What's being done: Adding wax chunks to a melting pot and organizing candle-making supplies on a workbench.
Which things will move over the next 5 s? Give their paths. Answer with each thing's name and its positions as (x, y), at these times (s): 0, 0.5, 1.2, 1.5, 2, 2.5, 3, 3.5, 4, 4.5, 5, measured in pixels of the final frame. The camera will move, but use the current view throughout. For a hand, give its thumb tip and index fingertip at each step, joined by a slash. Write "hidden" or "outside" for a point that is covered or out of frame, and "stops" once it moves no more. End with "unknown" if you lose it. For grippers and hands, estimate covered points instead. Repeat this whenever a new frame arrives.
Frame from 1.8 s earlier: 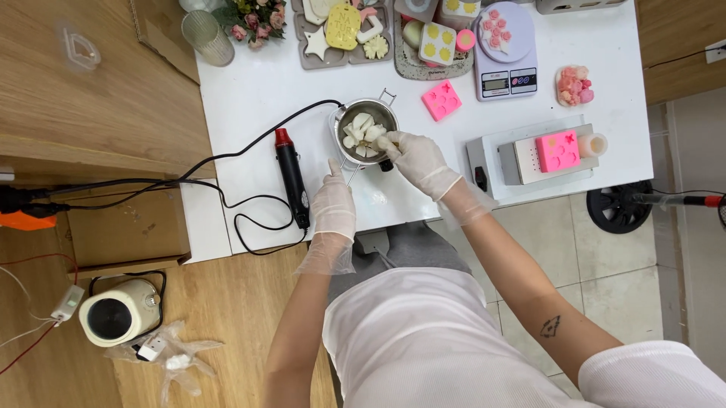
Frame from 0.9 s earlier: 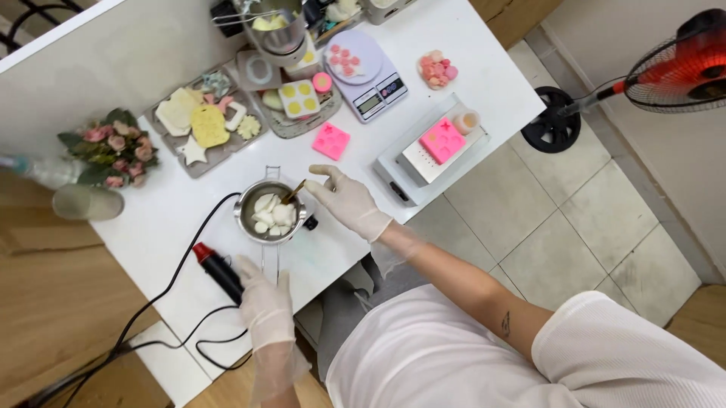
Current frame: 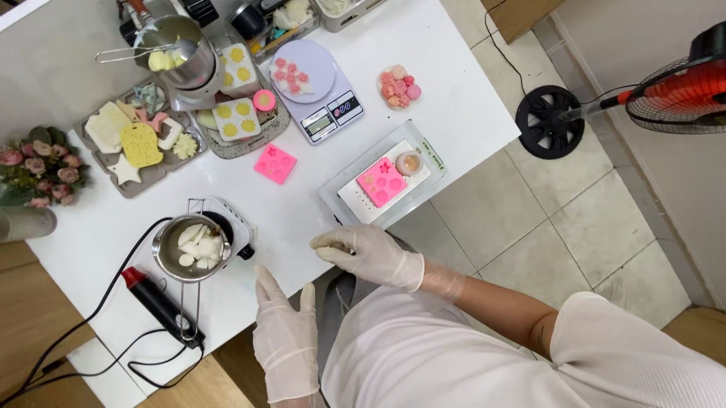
small round translucent mold with peach wax: (408, 163) (408, 163) (396, 173) (402, 177) (403, 181) (406, 177) (404, 176) (403, 152) (356, 66) (336, 69) (337, 71)
left hand: (308, 288)/(252, 271) (340, 353)/(311, 345) (398, 300)/(362, 291) (434, 252)/(395, 245) (426, 186)/(388, 190) (431, 186)/(397, 185) (434, 190)/(398, 189) (437, 198)/(400, 196) (436, 193)/(400, 195) (437, 198)/(402, 202) (397, 219)/(369, 220)
right hand: (320, 258)/(316, 248) (421, 223)/(419, 178) (405, 194)/(383, 157) (414, 197)/(387, 162) (416, 191)/(389, 169) (417, 189)/(391, 165) (416, 187)/(388, 163) (413, 161)/(392, 136) (360, 74)/(348, 50) (338, 79)/(328, 53) (376, 61)/(368, 36)

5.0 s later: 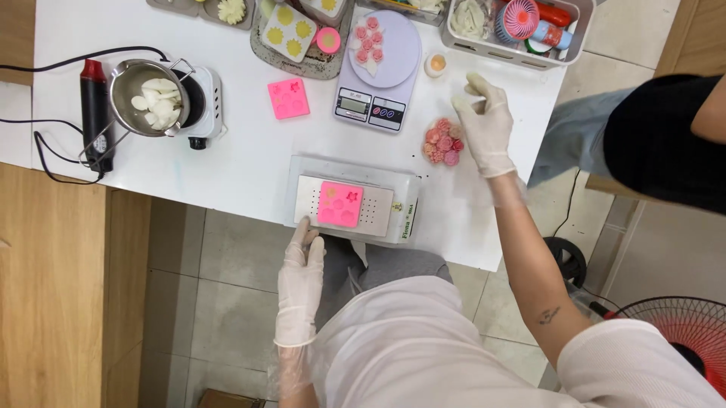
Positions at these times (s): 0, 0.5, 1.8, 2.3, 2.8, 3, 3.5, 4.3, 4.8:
pink square silicone mold: (339, 204) (339, 204) (333, 215) (341, 211) (346, 201) (358, 195) (392, 131) (398, 114) (401, 87)
left hand: (318, 242)/(303, 218) (301, 214)/(301, 194) (299, 196)/(319, 189) (306, 189)/(325, 184) (311, 183)/(330, 180) (317, 175)/(338, 172) (337, 187)/(328, 156) (338, 178)/(330, 160) (337, 192)/(322, 163)
right hand: (452, 103)/(470, 76) (347, 231)/(376, 184) (327, 239)/(346, 190) (328, 241)/(346, 178) (331, 226)/(346, 175) (336, 218)/(363, 171) (373, 153)/(406, 107) (376, 128)/(412, 98) (385, 107)/(408, 63)

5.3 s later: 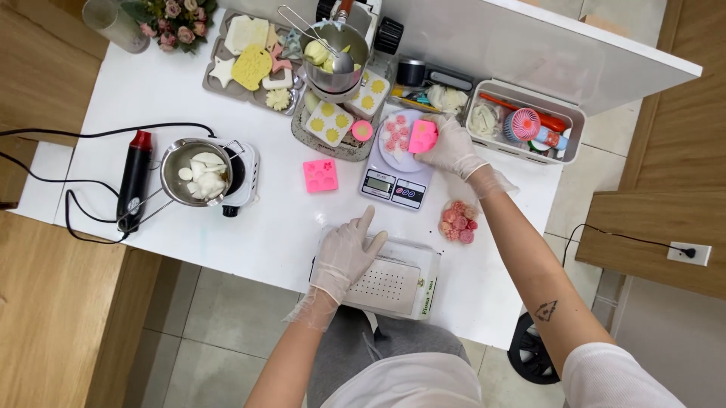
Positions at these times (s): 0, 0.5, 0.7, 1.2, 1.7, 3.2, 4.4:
left hand: (383, 236)/(367, 209) (379, 235)/(363, 208) (377, 235)/(362, 208) (379, 234)/(364, 212) (379, 235)/(363, 225) (195, 191)/(200, 174) (267, 128)/(218, 74)
right hand: (416, 157)/(423, 120) (414, 157)/(419, 113) (414, 158)/(419, 114) (417, 165)/(420, 113) (460, 249)/(461, 245) (372, 221)/(385, 213) (279, 226)/(265, 225)

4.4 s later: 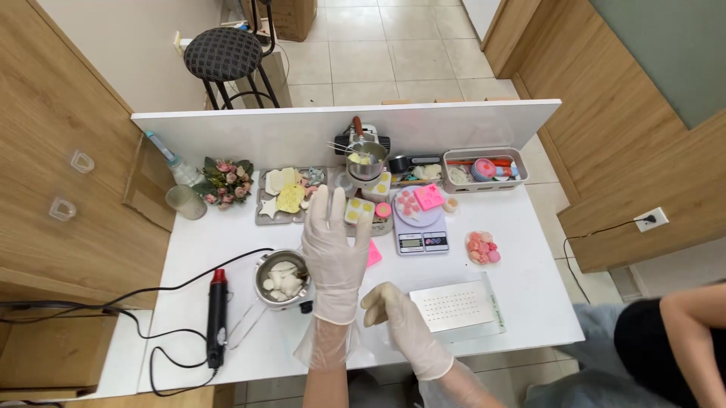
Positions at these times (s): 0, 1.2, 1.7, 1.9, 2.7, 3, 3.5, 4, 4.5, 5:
steel melting pot with wire handle: (281, 279) (281, 279) (281, 279) (281, 279) (281, 279) (281, 279) (281, 279) (281, 279) (281, 279) (255, 259)
gold stirring spoon: (302, 273) (302, 273) (302, 273) (302, 273) (302, 273) (302, 273) (302, 273) (302, 273) (302, 273) (285, 262)
left hand: (364, 218)/(336, 193) (354, 229)/(406, 179) (311, 214)/(346, 166) (297, 204)/(329, 160) (331, 240)/(335, 210) (336, 262)/(343, 232) (305, 262)/(322, 238) (190, 260)/(216, 246) (224, 292)/(237, 294) (257, 304)/(281, 315)
right hand: (389, 291)/(369, 306) (444, 319)/(433, 313) (417, 307)/(421, 293) (397, 307)/(406, 302) (417, 311)/(428, 304) (418, 327)/(429, 313) (377, 333)/(390, 322) (309, 275)/(331, 280) (303, 267)/(319, 255) (286, 256)/(288, 258)

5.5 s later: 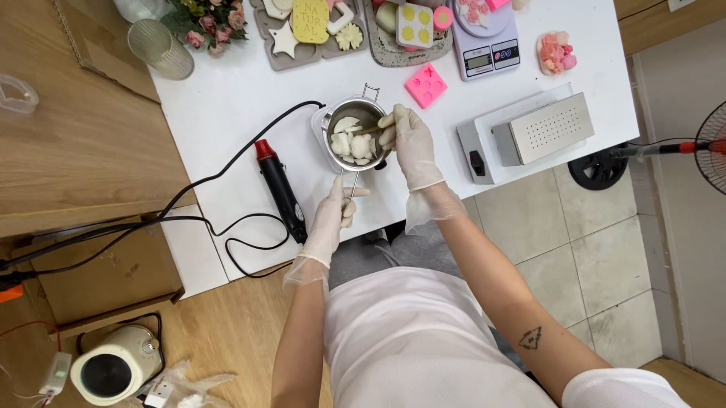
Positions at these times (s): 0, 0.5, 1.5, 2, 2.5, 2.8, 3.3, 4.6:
gold stirring spoon: (369, 130) (368, 151) (381, 152) (363, 140) (363, 145) (363, 142) (362, 144) (361, 150)
right hand: (399, 108)/(386, 126) (372, 149)/(380, 156) (383, 141)/(384, 149) (363, 133)/(373, 140) (368, 135)/(374, 136) (367, 144)/(376, 143) (366, 139)/(373, 141) (361, 134)/(370, 139)

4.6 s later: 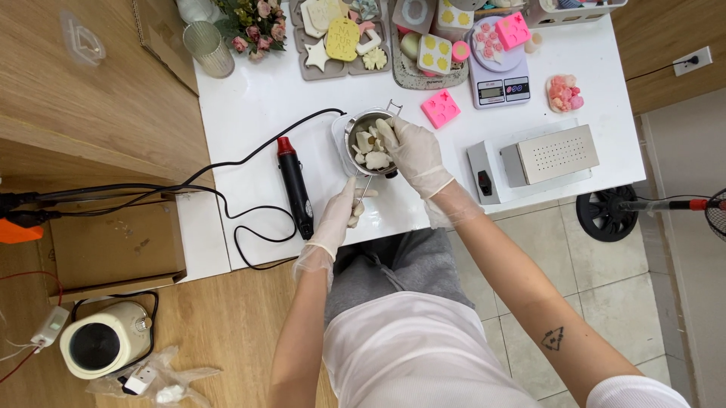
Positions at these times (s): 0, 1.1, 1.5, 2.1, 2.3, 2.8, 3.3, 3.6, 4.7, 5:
gold stirring spoon: (378, 137) (389, 135) (400, 137) (408, 136) stops
left hand: (352, 178)/(375, 196) (345, 177)/(369, 194) (342, 181)/(364, 197) (340, 180)/(364, 197) (342, 178)/(366, 196) (342, 183)/(366, 200) (342, 188)/(365, 205) (339, 188)/(362, 207) (325, 191)/(308, 198) (315, 202)/(297, 210)
right hand: (378, 126)/(386, 134) (392, 120)/(389, 130) (408, 130)/(404, 131) (495, 119)/(492, 123) (492, 129)/(495, 133) (488, 133)/(492, 140) (485, 137)/(490, 146) (486, 136)/(491, 145) (488, 139)/(491, 148) (500, 133)/(495, 142)

